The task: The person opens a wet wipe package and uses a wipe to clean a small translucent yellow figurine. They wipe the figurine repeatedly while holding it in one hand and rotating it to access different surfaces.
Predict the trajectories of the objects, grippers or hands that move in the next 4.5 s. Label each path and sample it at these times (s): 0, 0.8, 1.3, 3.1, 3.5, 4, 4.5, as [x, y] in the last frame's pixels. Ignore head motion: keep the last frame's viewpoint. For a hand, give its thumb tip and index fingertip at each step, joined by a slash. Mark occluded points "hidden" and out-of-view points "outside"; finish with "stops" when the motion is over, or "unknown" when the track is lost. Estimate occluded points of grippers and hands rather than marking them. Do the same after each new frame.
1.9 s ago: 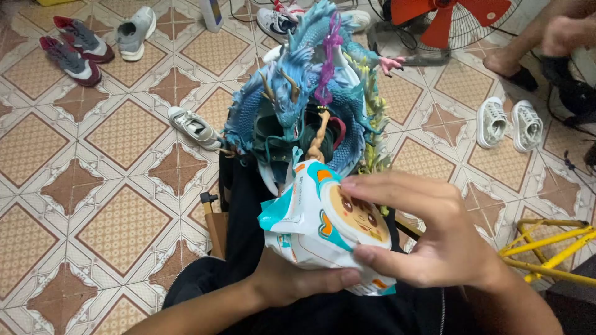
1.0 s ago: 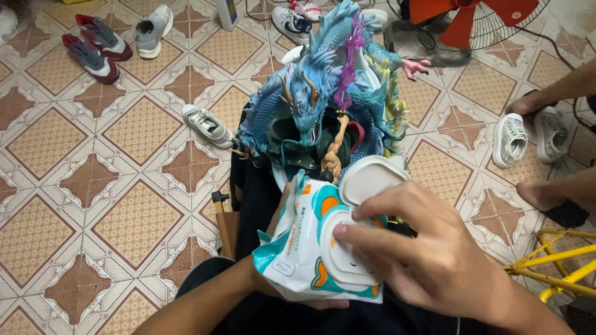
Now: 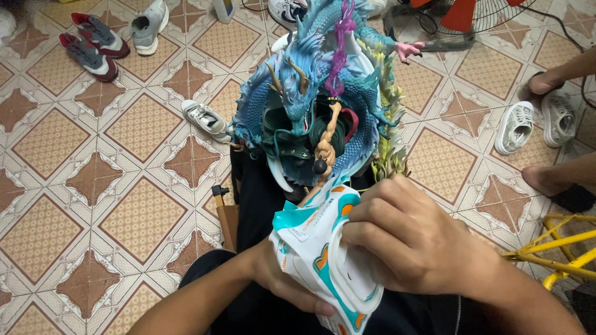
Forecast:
white and teal wet wipe package: [326, 256] [309, 250] [318, 243] [339, 258] [256, 239] [383, 192] [394, 203]
white wet wipe: hidden hidden hidden [544, 216] [464, 211] [461, 274] [441, 277]
left hand: [330, 312]/[348, 271] [304, 302]/[333, 266] [333, 304]/[332, 207] [332, 319]/[359, 273] [338, 295]/[367, 259] [392, 267]/[424, 218] [400, 203]/[344, 110]
right hand: [348, 256]/[344, 236] [389, 278]/[373, 274] [357, 265]/[340, 247] [594, 187]/[595, 190] [466, 184]/[438, 177] [468, 224]/[398, 169] [430, 232]/[424, 194]

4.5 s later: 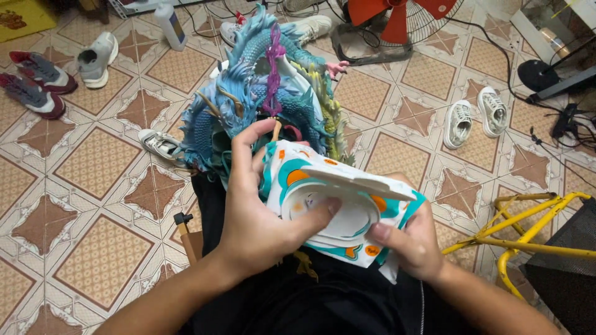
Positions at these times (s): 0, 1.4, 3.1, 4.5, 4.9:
white and teal wet wipe package: [337, 205] [353, 206] [453, 145] hidden hidden
white wet wipe: [389, 267] [427, 260] [454, 201] [395, 190] [392, 154]
left hand: [335, 204]/[277, 126] [341, 213]/[312, 147] [169, 182]/[153, 180] [171, 187]/[177, 181] [160, 199]/[148, 184]
right hand: [374, 227]/[368, 193] [418, 176]/[368, 182] [456, 168]/[449, 153] [396, 174]/[388, 180] [403, 146]/[390, 140]

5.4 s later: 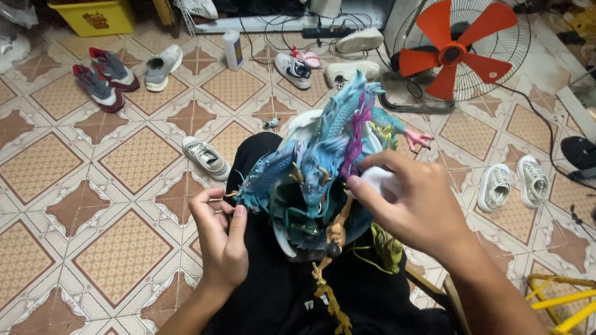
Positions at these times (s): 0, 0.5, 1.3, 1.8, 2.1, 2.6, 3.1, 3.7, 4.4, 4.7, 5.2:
white wet wipe: [380, 181] [381, 268] [351, 304] [347, 303] [351, 301] [352, 302] [369, 312] [415, 304] [399, 299] [404, 307] [396, 313]
translucent yellow flame-shaped figurine piece: [332, 305] [332, 305] [350, 330] [344, 328] [352, 327] [352, 332] outside outside [391, 327] outside [379, 334]
miniature sword with gold hilt and blue blade: [319, 277] [319, 277] [321, 284] [322, 285] [324, 284] [326, 288] [337, 303] [390, 282] [370, 278] [375, 287] [358, 290]
left hand: [238, 209]/[223, 193] [283, 250]/[264, 234] [315, 270]/[316, 261] [321, 279]/[321, 266] [320, 275]/[317, 267] [319, 278]/[317, 270] [315, 278]/[314, 270] [384, 331]/[377, 306] [384, 321]/[358, 306] [381, 317]/[370, 284] [369, 317]/[364, 293]
right hand: [352, 183]/[357, 177] [360, 270]/[365, 258] [325, 311]/[322, 298] [322, 302]/[317, 306] [325, 298]/[330, 313] [326, 302]/[322, 304] [345, 322]/[337, 323] [392, 302]/[377, 286] [374, 296]/[361, 283] [381, 305]/[368, 280] [381, 314]/[375, 291]

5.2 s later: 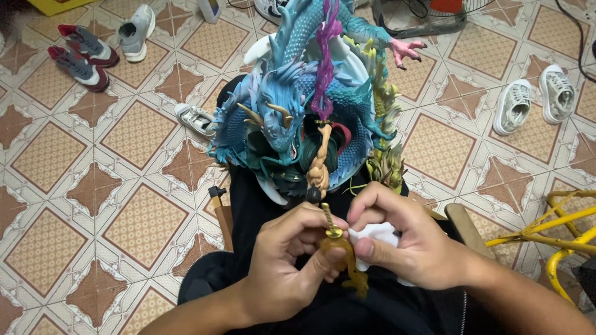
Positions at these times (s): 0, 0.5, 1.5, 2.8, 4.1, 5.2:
white wet wipe: [375, 242] [368, 244] [366, 232] [443, 194] [447, 189] [379, 230]
translucent yellow flame-shaped figurine piece: [346, 263] [320, 236] [302, 213] [376, 209] [357, 207] [354, 205]
miniature sword with gold hilt and blue blade: [332, 225] [283, 203] [241, 203] hidden [287, 225] [299, 225]
left hand: [343, 249]/[342, 227] [305, 226]/[302, 206] [276, 213]/[276, 194] [249, 232]/[276, 233] [325, 231]/[338, 223] [333, 231]/[351, 229]
right hand: [357, 245]/[355, 225] [357, 247]/[360, 241] [352, 233]/[354, 216] [429, 185]/[429, 178] [444, 171]/[445, 167] [363, 207]/[356, 225]

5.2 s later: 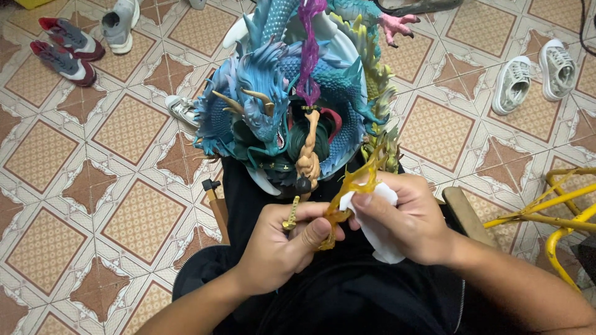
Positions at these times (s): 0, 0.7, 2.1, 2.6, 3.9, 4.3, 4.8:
white wet wipe: [374, 219] [367, 204] [331, 230] [349, 199] [398, 182] [386, 203] [358, 193]
translucent yellow flame-shaped figurine piece: [348, 194] [346, 198] [282, 211] [275, 200] [315, 189] [340, 199] [357, 198]
miniature sword with gold hilt and blue blade: [292, 217] [288, 219] [246, 225] [239, 220] [258, 221] [277, 230] [296, 230]
left hand: [327, 222]/[346, 219] [324, 227]/[344, 218] [273, 237]/[300, 231] [265, 228]/[290, 220] [295, 221]/[319, 209] [324, 234]/[335, 223] [342, 233]/[343, 220]
right hand: [357, 196]/[351, 215] [360, 194]/[353, 182] [354, 256]/[337, 239] [397, 190]/[372, 178] [418, 188]/[403, 158] [421, 233]/[381, 174] [349, 221]/[343, 188]

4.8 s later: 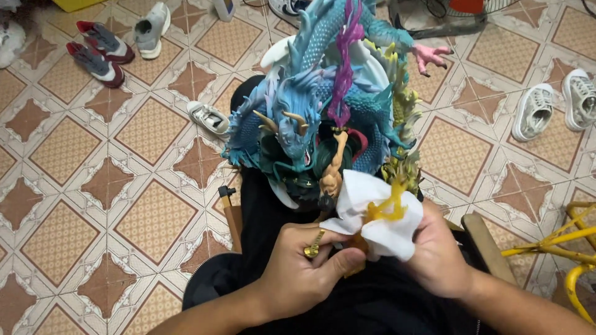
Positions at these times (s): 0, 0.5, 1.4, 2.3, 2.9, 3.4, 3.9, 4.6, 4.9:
white wet wipe: [377, 214] [387, 217] [413, 204] [382, 216] [363, 230] [341, 243] [344, 239] [341, 255] [349, 248]
translucent yellow flame-shaped figurine piece: [377, 219] [373, 236] [386, 208] [358, 227] [289, 167] [289, 178] [272, 179] [286, 200] [180, 182]
miniature sword with gold hilt and blue blade: [314, 247] [301, 259] [321, 232] [304, 209] [251, 183] [288, 212] [263, 207] [279, 218] [261, 225]
left hand: [361, 254]/[361, 240] [361, 250]/[348, 230] [387, 226]/[379, 204] [345, 201]/[365, 203] [262, 166]/[270, 171] [264, 172]/[275, 175] [241, 152]/[256, 156] [251, 171]/[267, 178] [127, 157]/[144, 161]
right hand: [368, 241]/[362, 207] [367, 250]/[362, 228] [402, 228]/[394, 222] [384, 199]/[361, 195] [374, 250]/[356, 215] [331, 259]/[326, 246] [335, 252]/[322, 240] [326, 260]/[322, 252] [336, 254]/[334, 254]

